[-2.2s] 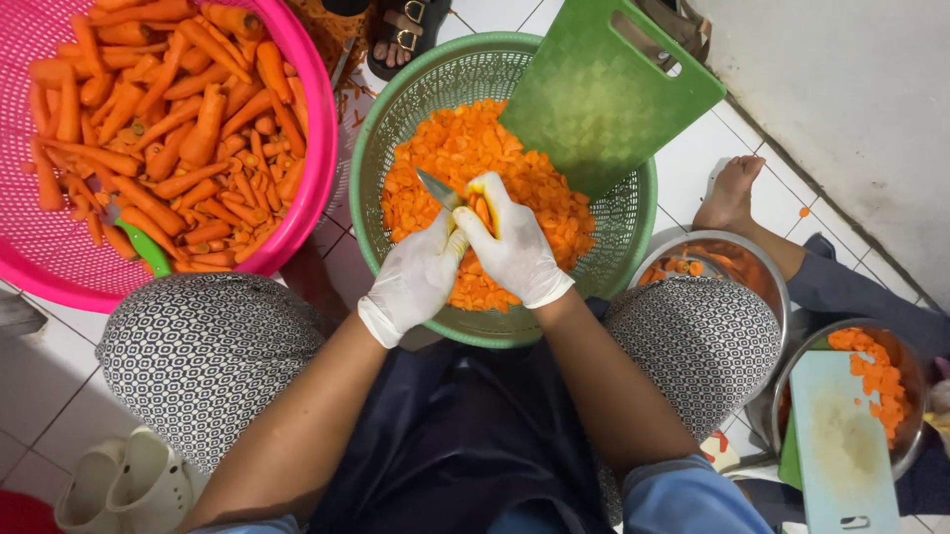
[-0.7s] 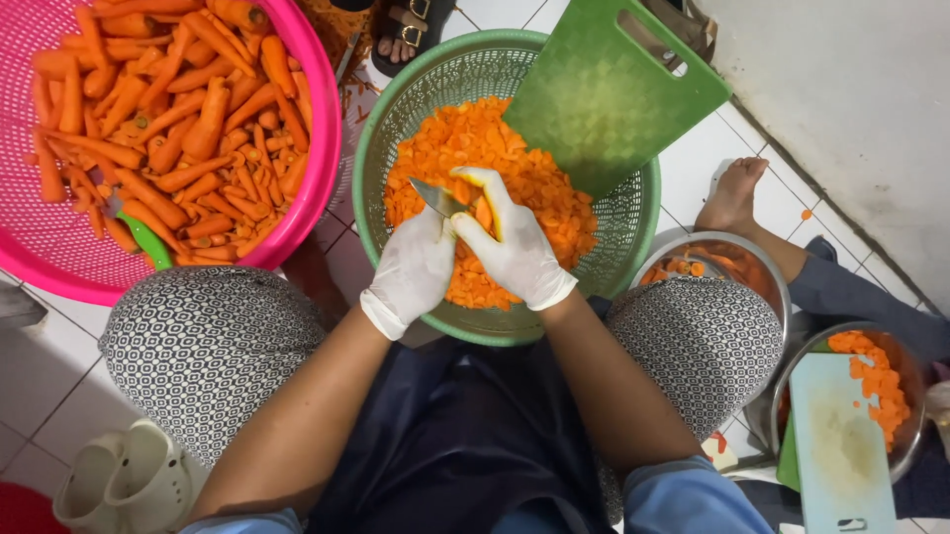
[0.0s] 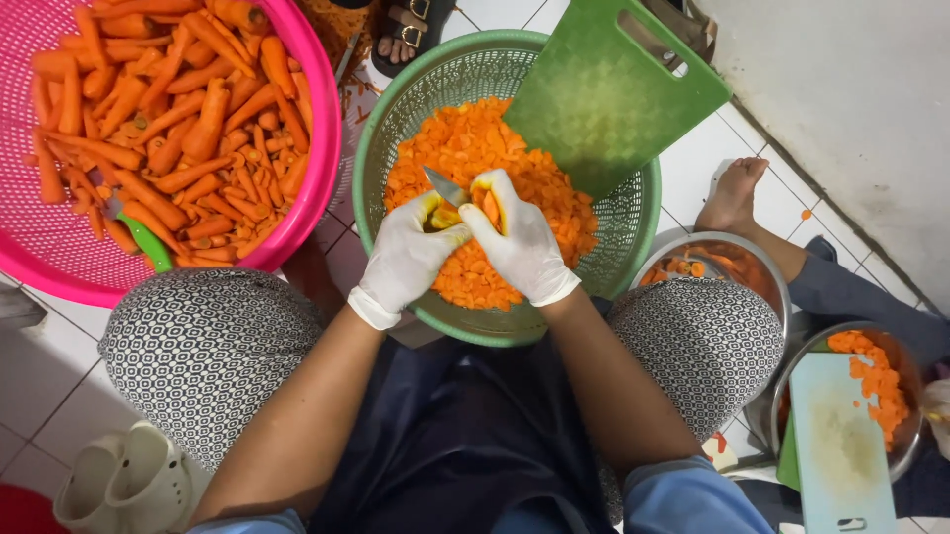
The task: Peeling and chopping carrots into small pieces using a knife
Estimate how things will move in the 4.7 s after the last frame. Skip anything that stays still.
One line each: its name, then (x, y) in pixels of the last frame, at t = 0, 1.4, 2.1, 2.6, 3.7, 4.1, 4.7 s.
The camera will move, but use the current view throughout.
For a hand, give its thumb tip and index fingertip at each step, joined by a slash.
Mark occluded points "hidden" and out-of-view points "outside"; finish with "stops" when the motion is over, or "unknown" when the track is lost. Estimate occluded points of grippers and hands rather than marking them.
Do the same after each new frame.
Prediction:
short carrot piece: (450, 217) (457, 218) (462, 224) (446, 197) (454, 200) (447, 212) (433, 195)
left hand: (479, 218)/(469, 210) (479, 238)/(472, 228) (483, 243)/(478, 230) (441, 212)/(444, 208) (452, 217)/(452, 210) (469, 233)/(466, 222) (442, 212)/(444, 200)
right hand: (462, 212)/(474, 193) (460, 201)/(470, 195) (464, 199)/(470, 193) (453, 221)/(453, 169) (457, 218)/(456, 180) (466, 201)/(473, 189) (453, 214)/(447, 178)

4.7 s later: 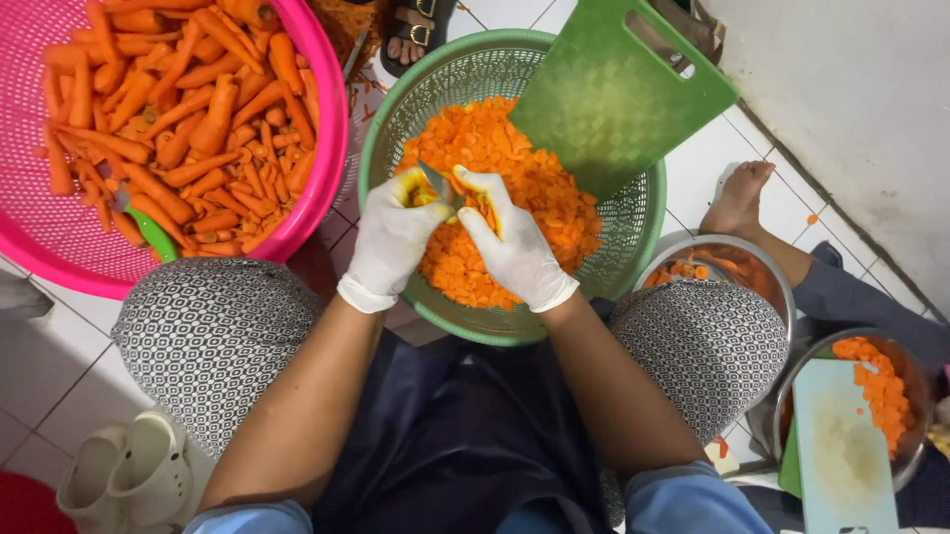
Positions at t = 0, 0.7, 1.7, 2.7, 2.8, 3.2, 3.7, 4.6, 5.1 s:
pink-handled knife: (450, 197) (463, 183) (494, 166) (454, 191) (455, 189) (454, 193) (460, 191) (461, 192) (455, 185)
short carrot piece: (441, 191) (455, 196) (430, 172) (429, 178) (431, 178) (433, 187) (437, 182) (424, 169) (432, 182)
left hand: (449, 209)/(452, 197) (467, 219)/(468, 207) (446, 195)/(445, 176) (450, 191)/(446, 177) (454, 197)/(449, 180) (451, 201)/(449, 190) (458, 199)/(456, 189) (446, 181)/(440, 169) (454, 191)/(452, 185)
right hand: (461, 210)/(456, 174) (480, 196)/(479, 192) (508, 182)/(498, 175) (476, 210)/(454, 170) (475, 208)/(455, 173) (470, 208)/(458, 184) (473, 206)/(464, 186) (476, 205)/(454, 171) (478, 203)/(458, 183)

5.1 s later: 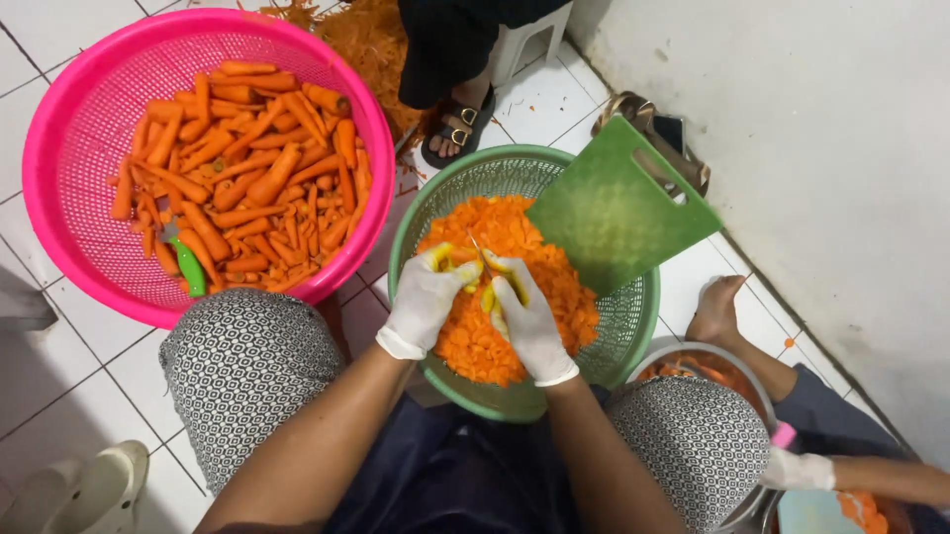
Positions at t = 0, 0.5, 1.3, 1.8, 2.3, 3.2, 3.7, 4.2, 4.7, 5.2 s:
pink-handled knife: (484, 261) (475, 268) (500, 260) (505, 265) (494, 262) (499, 270) (499, 262) (386, 229) (225, 197) (181, 160)
short carrot piece: (465, 255) (458, 266) (371, 235) hidden hidden hidden hidden hidden hidden hidden
long tapered carrot: hidden hidden hidden hidden hidden hidden (339, 120) (304, 195) (205, 200) (202, 224)
left hand: (482, 266)/(481, 261) (477, 275)/(476, 270) (382, 244)/(381, 241) (349, 202)/(346, 189) (363, 193)/(353, 191) (374, 204)/(363, 196) (349, 133)/(349, 142) (300, 191)/(312, 184) (200, 192)/(207, 168) (187, 209)/(198, 184)
right hand: (501, 279)/(487, 260) (489, 284)/(478, 272) (508, 278)/(493, 252) (512, 274)/(500, 266) (502, 277)/(489, 270) (511, 276)/(503, 272) (500, 262)/(490, 287) (389, 242)/(367, 198) (247, 215)/(208, 164) (208, 179)/(173, 135)

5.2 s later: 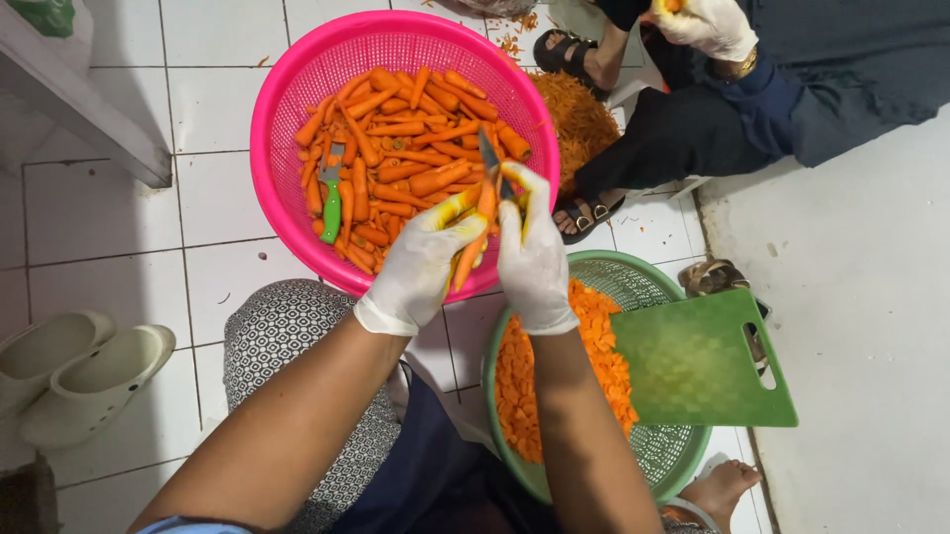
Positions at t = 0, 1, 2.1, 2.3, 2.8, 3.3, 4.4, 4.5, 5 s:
pink-handled knife: (499, 178) (474, 196) (499, 160) (470, 189) (463, 199) (490, 144) (495, 204) (492, 204) (498, 216)
long tapered carrot: (477, 230) (460, 210) (470, 227) (453, 209) (454, 211) (460, 220) (470, 242) (468, 238) (424, 194)
left hand: (483, 216)/(488, 197) (475, 210)/(470, 171) (490, 225)/(484, 187) (478, 209)/(467, 171) (457, 208)/(471, 179) (455, 221)/(464, 202) (464, 249)/(491, 208) (462, 243)/(484, 202) (427, 185)/(438, 198)
right hand: (508, 202)/(508, 159) (485, 217)/(479, 171) (510, 182)/(513, 147) (491, 195)/(489, 146) (477, 218)/(474, 166) (504, 169)/(508, 139) (499, 224)/(516, 157) (503, 232)/(516, 163) (512, 235)/(514, 201)

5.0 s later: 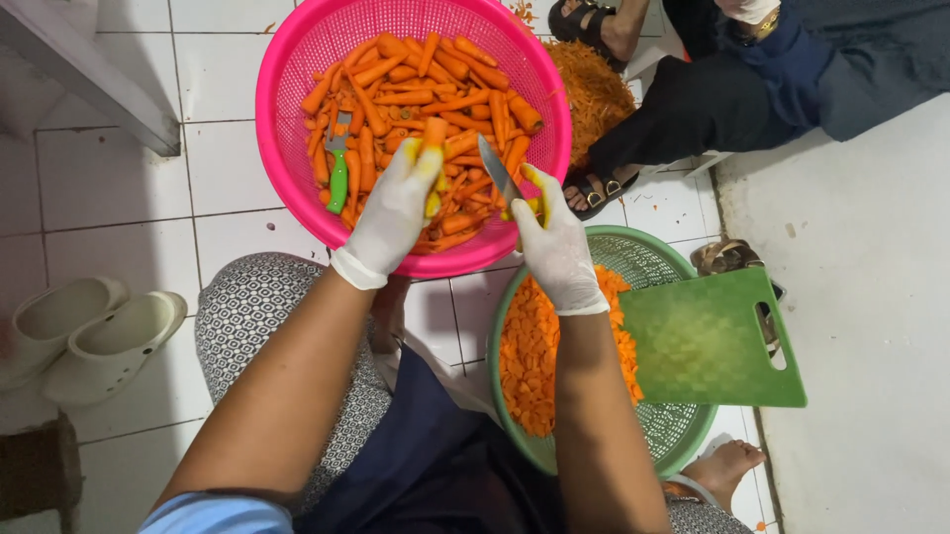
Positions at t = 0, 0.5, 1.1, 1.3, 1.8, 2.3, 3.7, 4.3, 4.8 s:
pink-handled knife: (506, 185) (512, 181) (463, 194) (464, 191) (451, 168) (515, 150) (484, 165) (493, 171) (541, 208)
long tapered carrot: (430, 160) (437, 179) (448, 188) (454, 186) (445, 186) (445, 183) (473, 196) (462, 171) (534, 192)
left hand: (433, 150)/(445, 165) (432, 153)/(452, 151) (438, 169)/(467, 151) (438, 168)/(469, 150) (454, 183)/(476, 167) (437, 158)/(459, 148) (483, 205)/(477, 196) (458, 189)/(466, 171) (543, 204)/(536, 211)
right hand: (520, 205)/(523, 170) (511, 182)/(503, 175) (475, 213)/(473, 156) (480, 215)/(474, 161) (461, 192)/(460, 159) (523, 169)/(518, 141) (500, 188)/(481, 172) (496, 185)/(491, 180) (561, 193)/(536, 191)

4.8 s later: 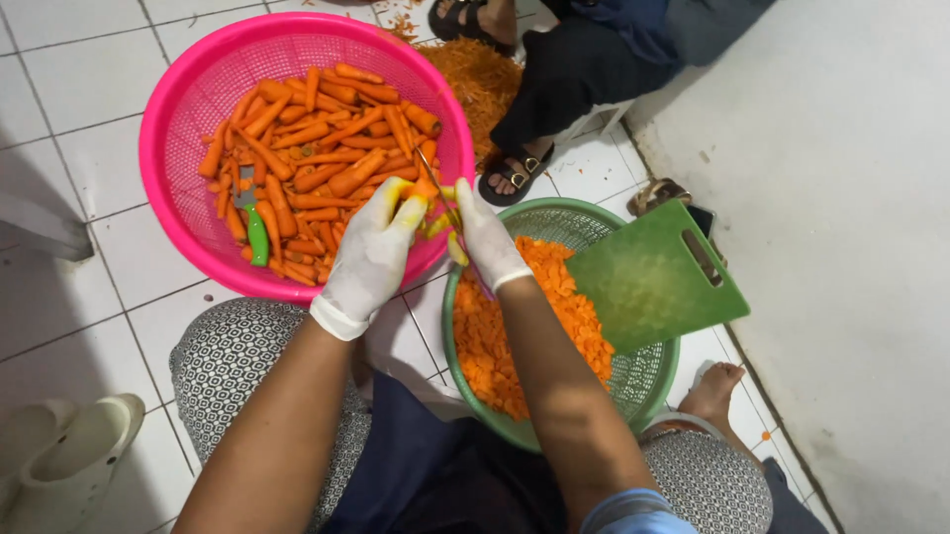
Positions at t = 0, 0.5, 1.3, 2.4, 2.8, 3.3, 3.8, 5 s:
pink-handled knife: (445, 205) (599, 302) (585, 306) (571, 309) (581, 307) (583, 304) (587, 305) (577, 307)
long tapered carrot: (416, 193) (535, 288) (565, 304) (555, 315) (556, 306) (569, 328) (564, 304) (563, 311)
left hand: (426, 201)/(426, 210) (547, 293)/(544, 294) (585, 304)/(576, 306) (568, 322)/(555, 314) (570, 306)/(561, 310) (581, 334)/(572, 326) (577, 307)/(570, 303) (573, 316)/(570, 312)
right hand: (456, 186)/(438, 190) (600, 315)/(578, 306) (593, 323)/(592, 285) (580, 323)/(577, 304) (589, 325)/(587, 285) (592, 321)/(581, 317) (591, 322)/(589, 281) (583, 322)/(581, 293)

